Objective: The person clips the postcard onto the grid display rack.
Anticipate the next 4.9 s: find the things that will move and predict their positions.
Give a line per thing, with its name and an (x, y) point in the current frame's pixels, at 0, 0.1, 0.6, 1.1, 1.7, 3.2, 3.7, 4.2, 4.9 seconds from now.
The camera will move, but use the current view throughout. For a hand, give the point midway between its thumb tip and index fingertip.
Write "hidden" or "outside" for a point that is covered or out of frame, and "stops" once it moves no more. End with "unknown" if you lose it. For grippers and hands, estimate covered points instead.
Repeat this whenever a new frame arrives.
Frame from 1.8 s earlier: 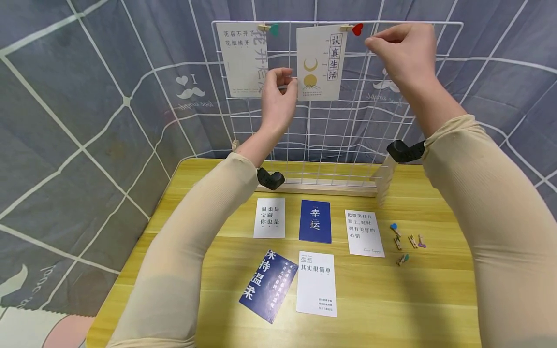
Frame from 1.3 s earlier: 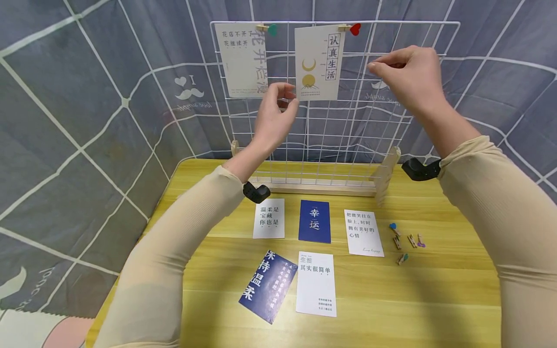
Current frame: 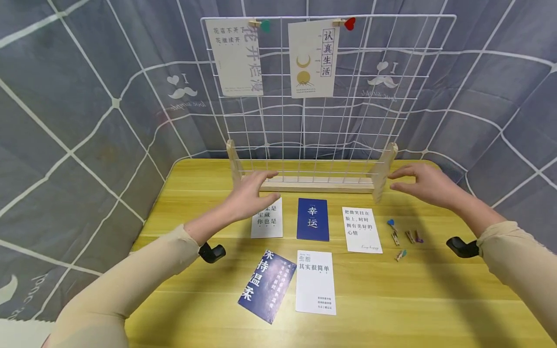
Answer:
left hand: (275, 183) (275, 189) (273, 220) (264, 235) (261, 236) unknown
right hand: (387, 182) (387, 189) (386, 215) (386, 222) (385, 224) (397, 224) stops

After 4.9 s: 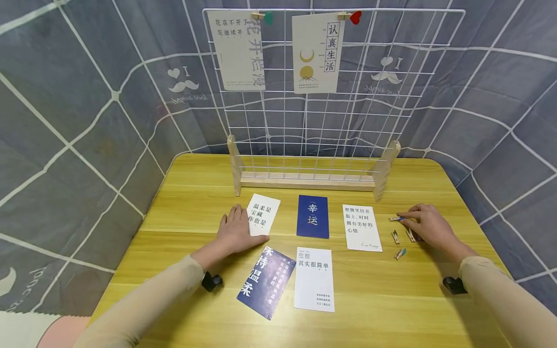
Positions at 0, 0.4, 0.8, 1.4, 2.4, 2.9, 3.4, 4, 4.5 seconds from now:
white postcard with bold black text (温柔是宝藏你也是): (261, 216) (267, 212) (268, 212) (266, 213) (285, 190) (315, 159) (345, 129) (367, 95) (391, 77)
wooden clip with blue heart: (397, 218) (395, 217) (394, 216) (397, 211) (419, 146) (428, 100) (431, 66) (446, 43) (450, 31)
left hand: (253, 222) (256, 220) (255, 214) (250, 206) (265, 193) (292, 165) (319, 136) (340, 106) (359, 88)
right hand: (398, 219) (396, 219) (396, 219) (399, 211) (425, 148) (431, 103) (434, 68) (448, 45) (452, 38)

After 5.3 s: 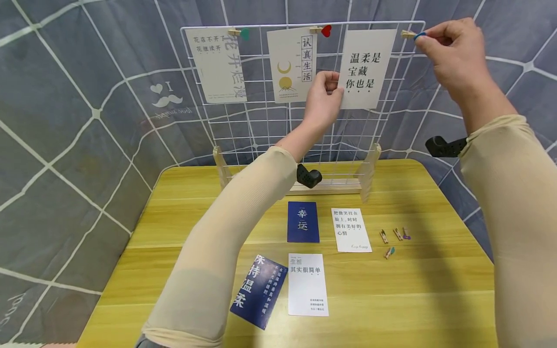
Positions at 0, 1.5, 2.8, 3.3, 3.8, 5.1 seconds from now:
left hand: (339, 83) (342, 78) (340, 76) (338, 77) (337, 77) (332, 104)
right hand: (418, 40) (410, 35) (410, 31) (411, 31) (413, 37) (408, 84)

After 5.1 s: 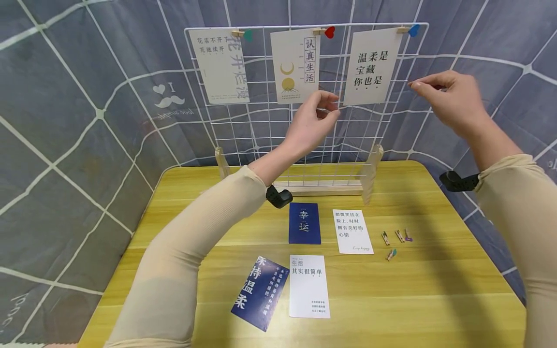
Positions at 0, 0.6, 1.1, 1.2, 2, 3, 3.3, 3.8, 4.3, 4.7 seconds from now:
wooden clip with purple heart: (407, 236) (407, 236) (407, 236) (407, 236) (407, 236) (403, 232) (400, 228) (396, 225) stops
left hand: (335, 106) (324, 151) (303, 184) (300, 193) (292, 229) (292, 241) unknown
right hand: (411, 86) (394, 132) (384, 169) (382, 177) (389, 222) (403, 232) (401, 229) (400, 225) stops

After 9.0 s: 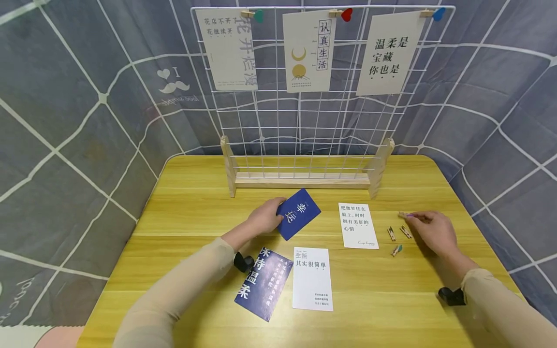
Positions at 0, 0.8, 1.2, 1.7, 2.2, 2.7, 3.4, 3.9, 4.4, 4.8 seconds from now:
dark blue postcard with two characters (幸运): (297, 214) (282, 200) (277, 190) (261, 169) (245, 151) (239, 134) (238, 122) stops
wooden clip with purple heart: (406, 215) (395, 184) (369, 167) (333, 147) (301, 131) (274, 116) (264, 99) (263, 99) stops
left hand: (281, 207) (266, 199) (259, 190) (242, 170) (225, 152) (219, 137) (218, 124) stops
right hand: (407, 216) (396, 185) (370, 169) (335, 148) (303, 132) (276, 117) (265, 101) (264, 101) stops

